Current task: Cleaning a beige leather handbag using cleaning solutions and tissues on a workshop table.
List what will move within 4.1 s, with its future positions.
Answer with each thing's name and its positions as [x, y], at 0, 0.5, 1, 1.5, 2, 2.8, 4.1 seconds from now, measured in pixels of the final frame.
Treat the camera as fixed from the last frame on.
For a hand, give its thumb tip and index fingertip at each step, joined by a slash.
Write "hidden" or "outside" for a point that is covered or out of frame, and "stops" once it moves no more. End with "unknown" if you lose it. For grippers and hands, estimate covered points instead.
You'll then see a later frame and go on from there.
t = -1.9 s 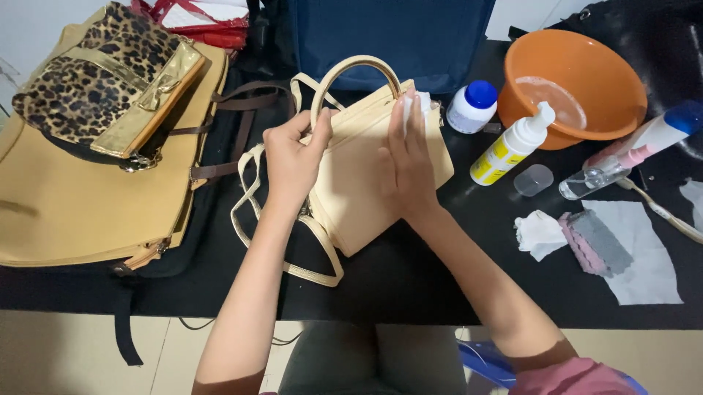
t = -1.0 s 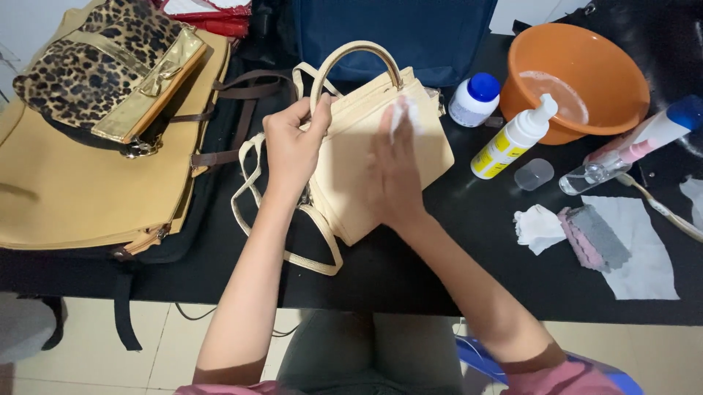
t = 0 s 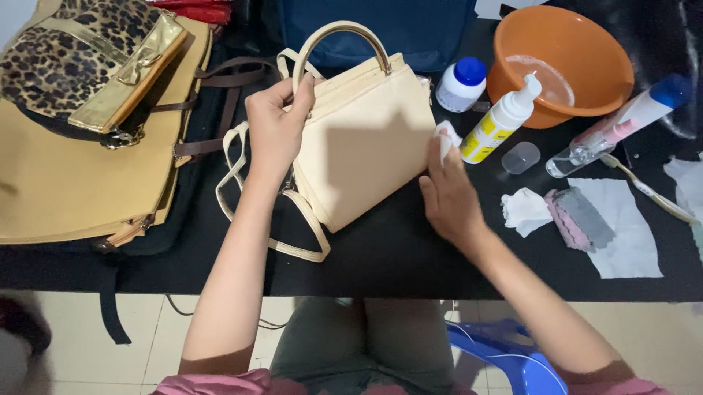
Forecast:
small white wiping tissue: [446, 139] [340, 208] [426, 132] [347, 136] [375, 138] [321, 150] [318, 188]
left hand: [307, 79]/[320, 86] [312, 75]/[327, 88] [307, 75]/[313, 100] [299, 72]/[316, 81] [305, 75]/[321, 87] [305, 77]/[321, 90] [302, 76]/[311, 106]
right hand: [423, 176]/[429, 141] [319, 266]/[323, 215] [401, 164]/[416, 126] [317, 181]/[317, 138] [374, 185]/[363, 147] [322, 179]/[317, 146] [325, 202]/[305, 179]

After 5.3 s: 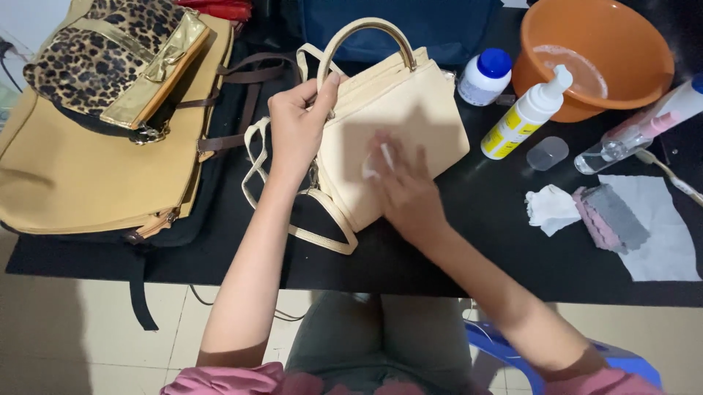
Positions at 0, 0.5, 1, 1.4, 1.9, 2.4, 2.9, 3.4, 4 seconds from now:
small white wiping tissue: [379, 159] [350, 202] [380, 156] [467, 127] [453, 146] [413, 172] [375, 159] [402, 88] [399, 101]
right hand: [375, 175]/[369, 148] [353, 217]/[342, 193] [377, 183]/[371, 163] [447, 148]/[450, 119] [440, 167]/[444, 140] [411, 189]/[403, 166] [372, 180]/[362, 150] [382, 116]/[391, 75] [385, 129]/[395, 92]

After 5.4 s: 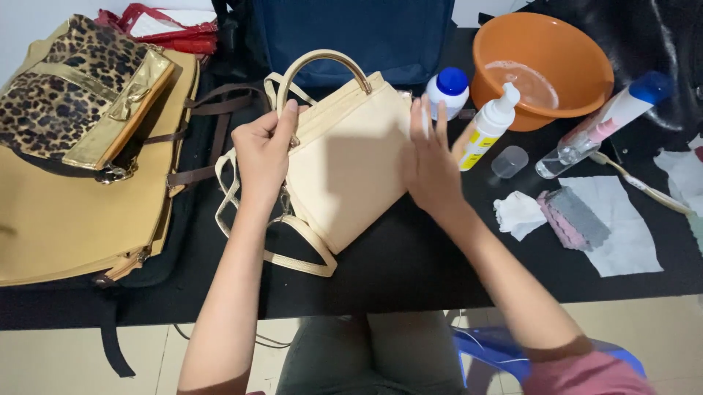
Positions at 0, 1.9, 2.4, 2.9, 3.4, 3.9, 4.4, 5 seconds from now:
small white wiping tissue: [423, 116] [309, 145] [316, 218] [392, 166] [405, 152] [415, 144] [341, 196] [344, 191]
left hand: [293, 106]/[302, 110] [296, 102]/[306, 105] [297, 102]/[312, 112] [289, 109]/[294, 101] [287, 108]/[292, 99] [285, 111]/[291, 104] [292, 114]/[296, 105] [287, 118]/[289, 105]
right hand: [408, 144]/[408, 105] [309, 158]/[310, 116] [316, 234]/[303, 197] [386, 192]/[388, 156] [398, 173]/[400, 138] [410, 167]/[409, 136] [359, 201]/[355, 165] [354, 194]/[364, 189]

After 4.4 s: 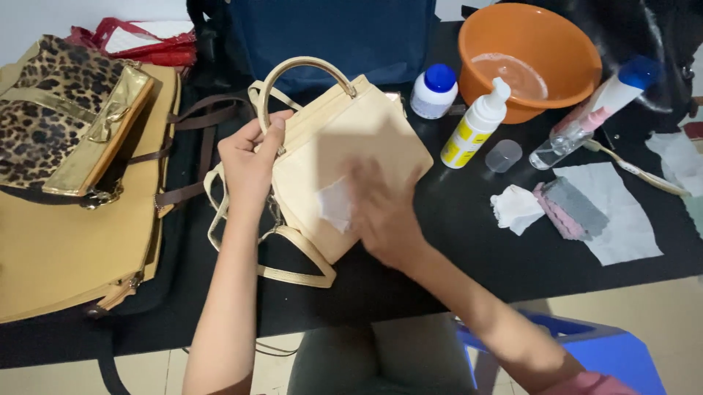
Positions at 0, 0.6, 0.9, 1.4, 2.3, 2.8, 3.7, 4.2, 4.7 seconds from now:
small white wiping tissue: [335, 204] [338, 199] [388, 105] [316, 172] [293, 196] [343, 145] [332, 221] [372, 105] [389, 238]
left hand: [277, 124]/[281, 114] [272, 128]/[274, 114] [270, 129]/[273, 115] [267, 127]/[270, 116] [261, 127]/[267, 117] [268, 131]/[274, 119] [273, 130]/[281, 119] [278, 129]/[285, 121] [283, 127]/[293, 121]
right hand: [354, 208]/[346, 171] [348, 200]/[358, 194] [396, 133]/[392, 128] [316, 212]/[298, 184] [297, 228]/[267, 207] [353, 186]/[328, 163] [345, 258]/[312, 232] [357, 158]/[352, 117] [401, 265]/[387, 242]

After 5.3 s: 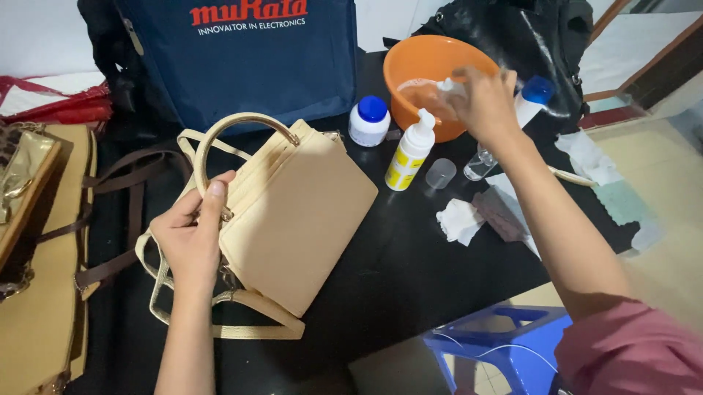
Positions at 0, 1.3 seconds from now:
small white wiping tissue: [446, 87] [442, 115]
right hand: [447, 95]/[454, 79] [490, 213]/[494, 190]

